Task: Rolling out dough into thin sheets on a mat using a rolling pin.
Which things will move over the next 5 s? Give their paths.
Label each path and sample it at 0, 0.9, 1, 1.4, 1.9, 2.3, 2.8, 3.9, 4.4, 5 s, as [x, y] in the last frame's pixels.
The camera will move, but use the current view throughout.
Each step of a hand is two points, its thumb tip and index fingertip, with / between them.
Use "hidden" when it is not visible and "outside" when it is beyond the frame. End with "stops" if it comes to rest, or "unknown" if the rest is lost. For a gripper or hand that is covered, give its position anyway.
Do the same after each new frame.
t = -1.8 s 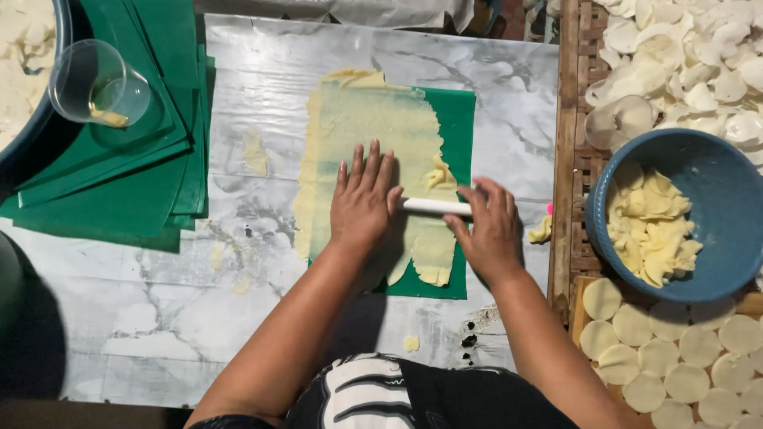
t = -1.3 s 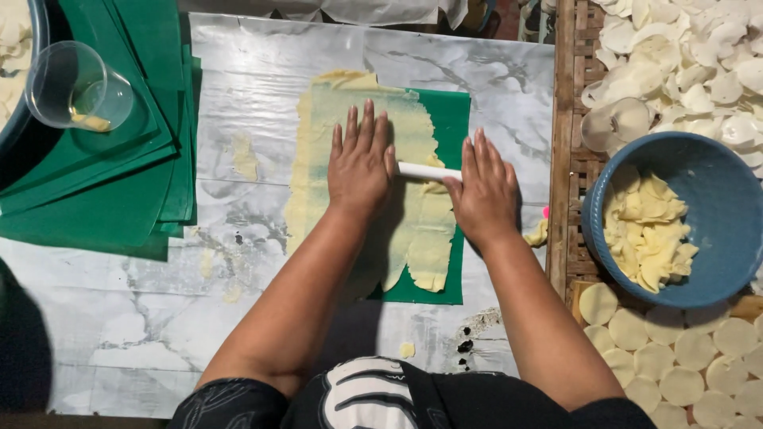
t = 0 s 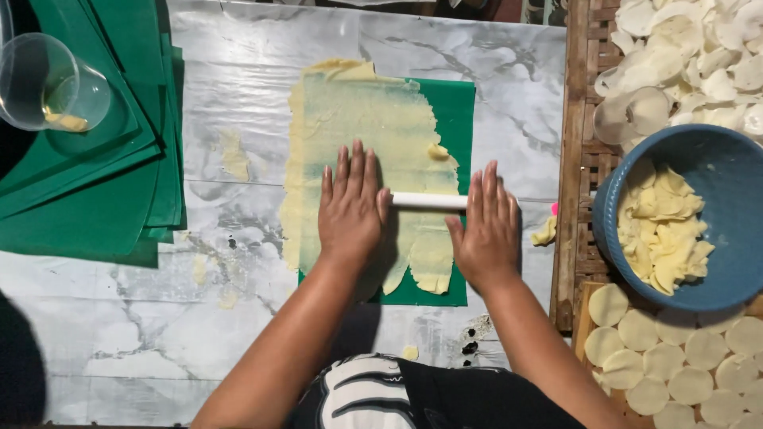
white rolling pin: [420, 200] [416, 182] [414, 166] [412, 201] [418, 221] [414, 246] [411, 256] [412, 252] [423, 148] [423, 131]
left hand: [388, 190]/[372, 153] [380, 152]/[364, 113] [376, 116]/[353, 77] [377, 188]/[365, 152] [381, 173]/[362, 128] [383, 240]/[372, 199] [373, 224]/[358, 183] [376, 258]/[376, 238] [393, 135]/[392, 104] [390, 90]/[379, 50]
right hand: [445, 217]/[474, 173] [445, 164]/[471, 128] [443, 127]/[467, 87] [439, 210]/[458, 169] [447, 178]/[462, 138] [447, 238]/[458, 200] [447, 221]/[458, 183] [450, 126]/[441, 125] [458, 140]/[475, 113] [462, 96]/[478, 60]

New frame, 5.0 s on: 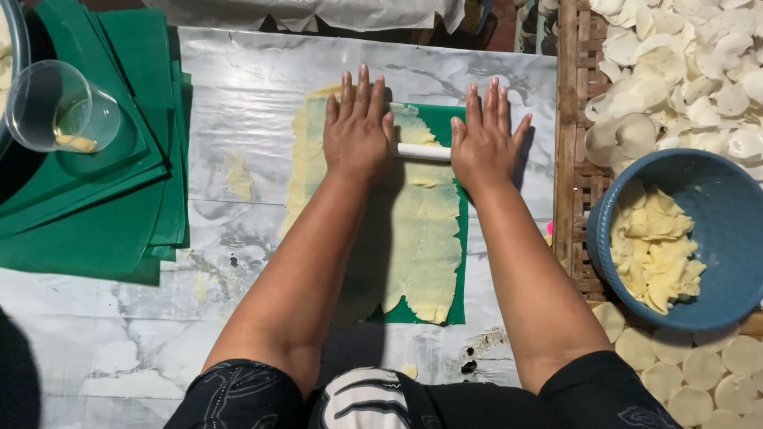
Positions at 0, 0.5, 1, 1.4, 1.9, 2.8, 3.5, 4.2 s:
white rolling pin: [421, 151] [415, 186] [413, 173] [416, 157] [416, 139] [411, 116] [408, 172] [398, 232]
left hand: [389, 113]/[378, 75] [391, 188]/[382, 150] [391, 159]/[379, 125] [393, 125]/[383, 87] [392, 86]/[371, 45] [382, 49]/[356, 9] [366, 131]/[344, 97] [366, 238]/[357, 198]
right hand: [458, 118]/[473, 85] [443, 195]/[473, 161] [441, 166]/[466, 134] [444, 136]/[472, 106] [445, 92]/[473, 58] [438, 54]/[471, 19] [457, 131]/[473, 105] [425, 242]/[443, 201]

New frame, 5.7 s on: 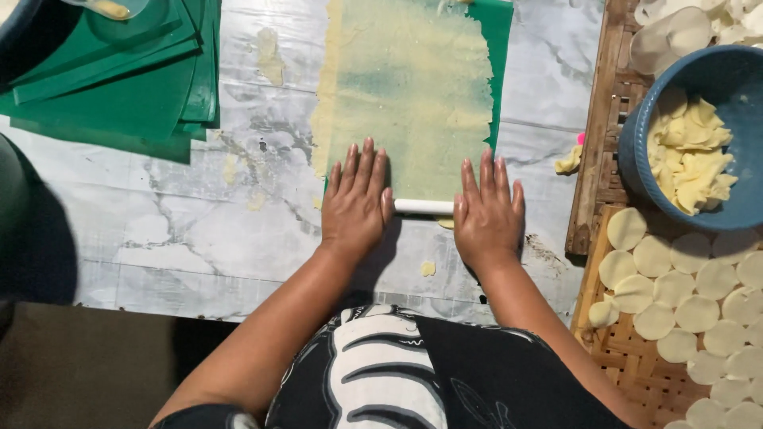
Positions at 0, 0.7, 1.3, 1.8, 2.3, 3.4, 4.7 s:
white rolling pin: [422, 206] [424, 228] [428, 227] [426, 226] [424, 228] [463, 153] [468, 169]
small lump of yellow dough: hidden hidden hidden outside [489, 137] stops
left hand: [390, 191]/[382, 152] [409, 235]/[411, 207] [407, 232]/[414, 206] [400, 231]/[414, 208] [403, 234]/[411, 211] [443, 145]/[440, 109] [447, 138]/[435, 107]
right hand: [459, 198]/[466, 161] [731, 159]/[723, 155] [678, 172]/[724, 176] outside [496, 139]/[501, 131] [513, 149]/[529, 116] [517, 151]/[531, 127]

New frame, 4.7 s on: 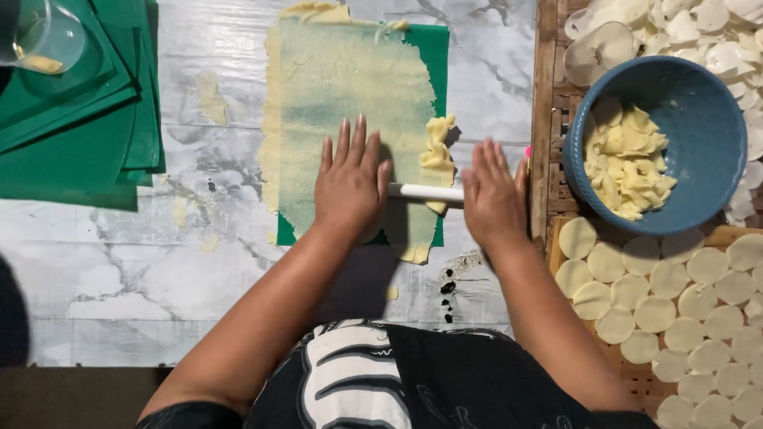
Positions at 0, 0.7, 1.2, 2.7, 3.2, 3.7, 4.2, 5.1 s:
white rolling pin: [417, 192] [405, 232] [423, 148] [418, 162] [413, 173] [414, 126] [407, 169] [407, 133]
small lump of yellow dough: [438, 158] [438, 158] [440, 137] [438, 114] [438, 114] hidden hidden hidden
left hand: [391, 164]/[378, 134] [375, 236]/[380, 212] [401, 141]/[402, 107] [390, 158]/[381, 122] [383, 178]/[374, 139] [379, 84]/[364, 40] [375, 182]/[365, 139] [384, 102]/[365, 65]
right hand: [462, 171]/[475, 146] [451, 246]/[451, 217] [454, 151]/[472, 119] [454, 154]/[471, 126] [447, 182]/[466, 151] [445, 81]/[461, 40] [433, 186]/[464, 146] [433, 116]/[460, 80]

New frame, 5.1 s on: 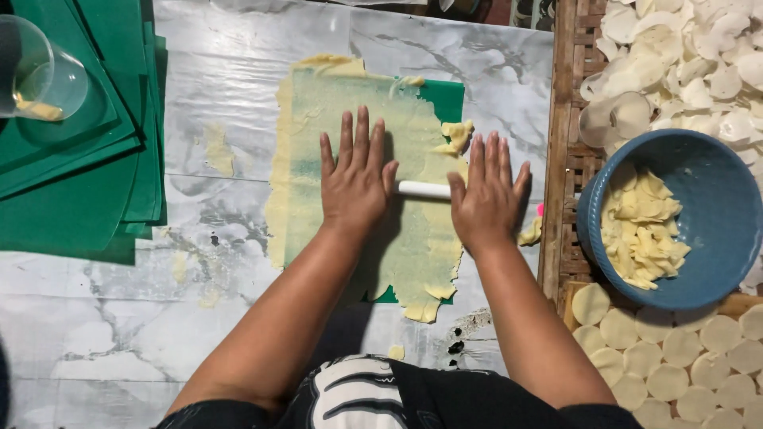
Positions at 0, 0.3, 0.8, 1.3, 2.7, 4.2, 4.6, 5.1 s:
white rolling pin: [421, 189] [424, 185] [423, 160] [420, 195] [429, 126] [425, 136] [424, 131] [421, 112]
left hand: [400, 160]/[381, 120] [398, 163]/[384, 124] [398, 110]/[375, 70] [396, 197]/[376, 155] [410, 101]/[394, 67] [402, 108]/[394, 73] [403, 102]/[380, 62] [385, 114]/[387, 100]
right hand: [449, 174]/[477, 138] [446, 176]/[478, 132] [457, 122]/[485, 86] [445, 200]/[480, 165] [455, 114]/[478, 85] [454, 129]/[482, 98] [451, 116]/[479, 81] [466, 131]/[471, 100]

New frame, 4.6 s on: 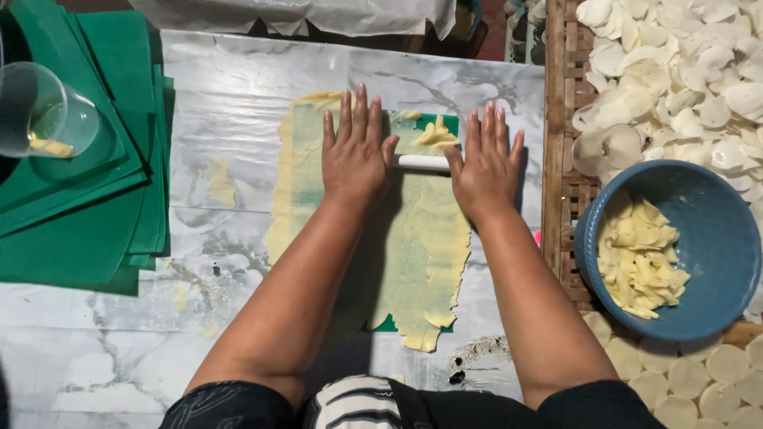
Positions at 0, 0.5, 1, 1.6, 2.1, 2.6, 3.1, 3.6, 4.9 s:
white rolling pin: [420, 162] [417, 144] [416, 131] [415, 155] [413, 172] [409, 210] [397, 273] [397, 298] [387, 385]
left hand: [399, 136]/[377, 99] [382, 146]/[383, 133] [385, 117]/[364, 84] [378, 97]/[355, 54] [377, 149]/[365, 115] [356, 210]/[363, 195] [353, 230]/[350, 207] [363, 285]/[354, 246] [321, 386]/[337, 368]
right hand: [446, 148]/[473, 113] [462, 161]/[465, 132] [462, 107]/[485, 82] [467, 98]/[497, 75] [453, 152]/[465, 120] [455, 227]/[457, 204] [439, 237]/[450, 205] [424, 298]/[438, 257] [446, 365]/[453, 350]

